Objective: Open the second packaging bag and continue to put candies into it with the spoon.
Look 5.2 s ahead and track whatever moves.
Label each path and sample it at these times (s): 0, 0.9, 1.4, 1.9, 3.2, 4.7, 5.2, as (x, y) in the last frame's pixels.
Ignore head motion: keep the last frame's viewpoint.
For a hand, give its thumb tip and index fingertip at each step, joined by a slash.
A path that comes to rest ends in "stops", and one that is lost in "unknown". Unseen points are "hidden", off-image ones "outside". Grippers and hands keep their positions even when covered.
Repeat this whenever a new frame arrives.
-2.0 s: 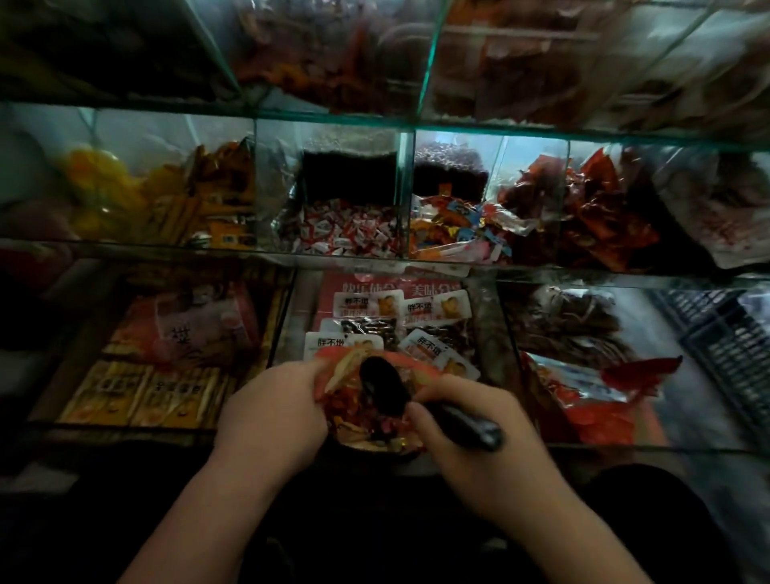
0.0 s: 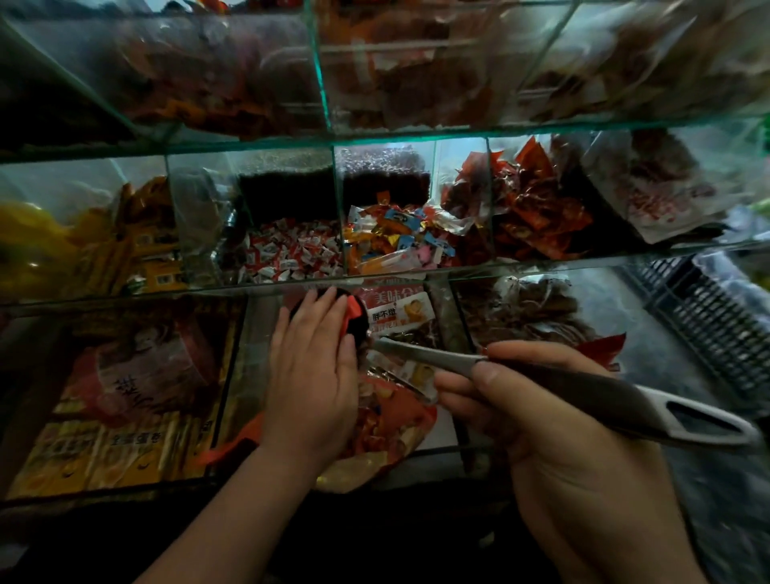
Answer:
black ladle with metal shaft: (505, 372) (443, 221) (413, 330) (375, 470) (429, 423) (435, 204) (395, 292)
open red and gold candy bag: (373, 431) (373, 431) (373, 431) (317, 432) (332, 429) (350, 424) (350, 424)
left hand: (344, 331)/(342, 293) (367, 263)/(357, 224) (324, 314)/(312, 287) (267, 431)/(256, 438) (259, 424)/(263, 363) (371, 237)/(373, 210) (334, 300)/(344, 296)
right hand: (458, 373)/(471, 353) (438, 239)/(433, 228) unknown

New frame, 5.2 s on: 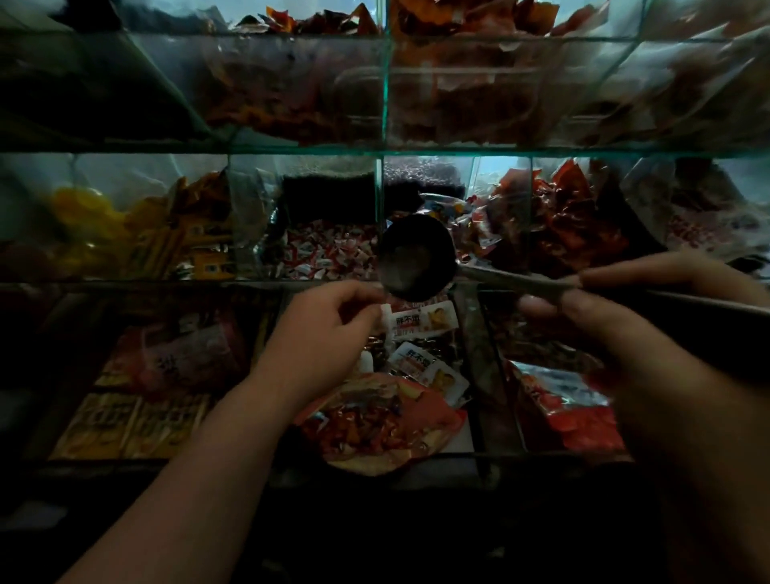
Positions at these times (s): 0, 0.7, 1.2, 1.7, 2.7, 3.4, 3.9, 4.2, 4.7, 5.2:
black ladle with metal shaft: (436, 300) (372, 415) (369, 423) (429, 424) (556, 372) (494, 234) (540, 374) (461, 428) (387, 420) (385, 421)
open red and gold candy bag: (377, 423) (338, 428) (343, 418) (360, 428) (390, 427) (390, 427) (390, 427) (371, 432) (347, 426) (348, 425)
left hand: (379, 303)/(389, 299) (303, 399)/(307, 402) (294, 425)/(310, 380) (296, 424)/(319, 376) (401, 327)/(402, 296) (407, 243)/(404, 220) (319, 346)/(317, 343) (312, 416)/(325, 416) (304, 418)/(324, 373) (302, 421)/(320, 363)

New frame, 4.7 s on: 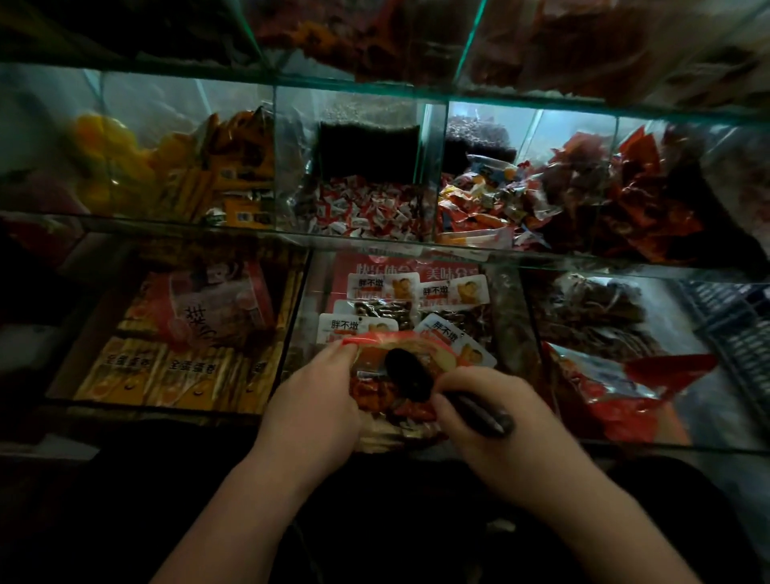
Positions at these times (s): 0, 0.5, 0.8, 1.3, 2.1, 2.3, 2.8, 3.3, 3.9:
black ladle with metal shaft: (443, 394) (429, 393) (482, 402) (569, 411) (672, 258) (622, 205) (634, 252) (572, 424) (416, 381)
open red and gold candy bag: (392, 395) (394, 393) (404, 398) (445, 397) (445, 397) (445, 397) (445, 397) (412, 393) (388, 398)
left hand: (345, 382)/(367, 338) (343, 384)/(364, 327) (344, 388)/(361, 328) (433, 371)/(424, 338) (513, 202)/(503, 173) (490, 199)/(487, 184) (463, 232)/(428, 275) (350, 364)/(348, 353) (344, 380)/(359, 320)
right hand: (427, 409)/(426, 405) (432, 370)/(421, 375) (512, 365)/(488, 380) (566, 398)/(582, 398) (691, 237)/(686, 241) (631, 194)/(635, 194) (596, 251)/(588, 270) (519, 419)/(531, 409) (409, 368)/(403, 370)

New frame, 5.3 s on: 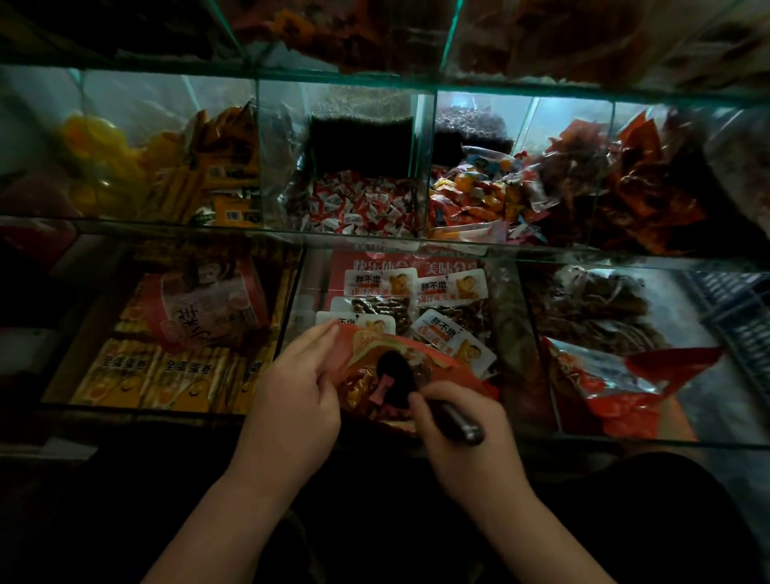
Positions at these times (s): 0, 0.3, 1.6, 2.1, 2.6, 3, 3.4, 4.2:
black ladle with metal shaft: (426, 402) (413, 391) (561, 412) (604, 361) (664, 292) (538, 211) (570, 270) (442, 406)
open red and gold candy bag: (383, 383) (390, 381) (458, 386) (458, 386) (458, 386) (458, 386) (458, 386) (390, 390)
left hand: (327, 370)/(338, 316) (328, 378)/(341, 325) (426, 379)/(396, 337) (431, 364)/(424, 326) (507, 228)/(508, 200) (488, 198)/(482, 160) (470, 224)/(445, 177) (321, 368)/(339, 372)
right hand: (408, 399)/(410, 408) (398, 379)/(393, 391) (558, 411)/(563, 403) unknown

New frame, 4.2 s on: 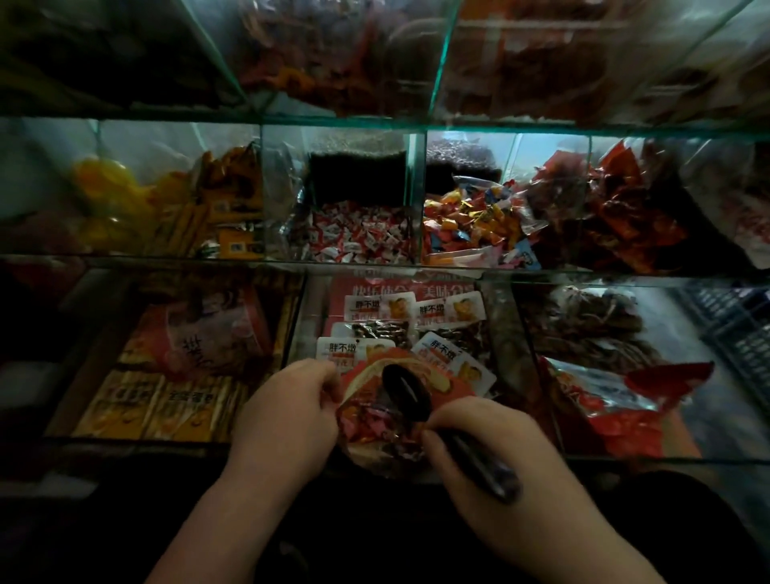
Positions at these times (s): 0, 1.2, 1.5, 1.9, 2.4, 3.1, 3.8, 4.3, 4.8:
black ladle with metal shaft: (443, 429) (419, 411) (460, 422) (540, 440) (556, 453) (694, 290) (546, 233) (522, 338) (497, 449)
open red and gold candy bag: (391, 414) (392, 408) (395, 408) (435, 416) (435, 416) (435, 416) (435, 416) (435, 416) (399, 422)
left hand: (323, 394)/(341, 397) (339, 400)/(349, 349) (331, 390)/(341, 345) (412, 417)/(423, 399) (427, 412)/(419, 376) (509, 241)/(506, 232) (459, 257)/(447, 213) (390, 351)/(385, 324) (315, 401)/(328, 402)
right hand: (414, 411)/(406, 399) (402, 392)/(398, 400) (465, 390)/(452, 407) (555, 408)/(544, 418) (537, 461)/(547, 449) (669, 283)/(691, 268) (537, 272)/(531, 245) unknown

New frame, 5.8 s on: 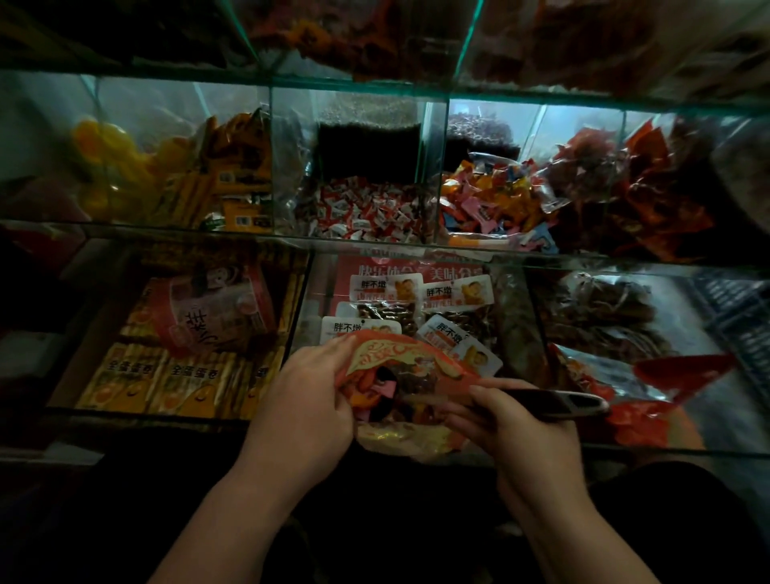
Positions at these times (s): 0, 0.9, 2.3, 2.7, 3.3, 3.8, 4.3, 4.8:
black ladle with metal shaft: (475, 402) (579, 415) (573, 199) (527, 284) (461, 405) (410, 394) (481, 398) (586, 409)
open red and gold candy bag: (405, 395) (451, 394) (451, 394) (451, 394) (397, 401) (400, 386) (416, 388) (441, 388)
left hand: (339, 383)/(352, 317) (448, 381)/(440, 345) (494, 215)/(498, 176) (423, 298)/(433, 282) (355, 375)/(366, 376) (355, 352)/(377, 331) (353, 345)/(371, 335) (428, 382)/(406, 341)
right hand: (470, 394)/(468, 390) (589, 421)/(583, 410) (557, 223)/(553, 192) unknown

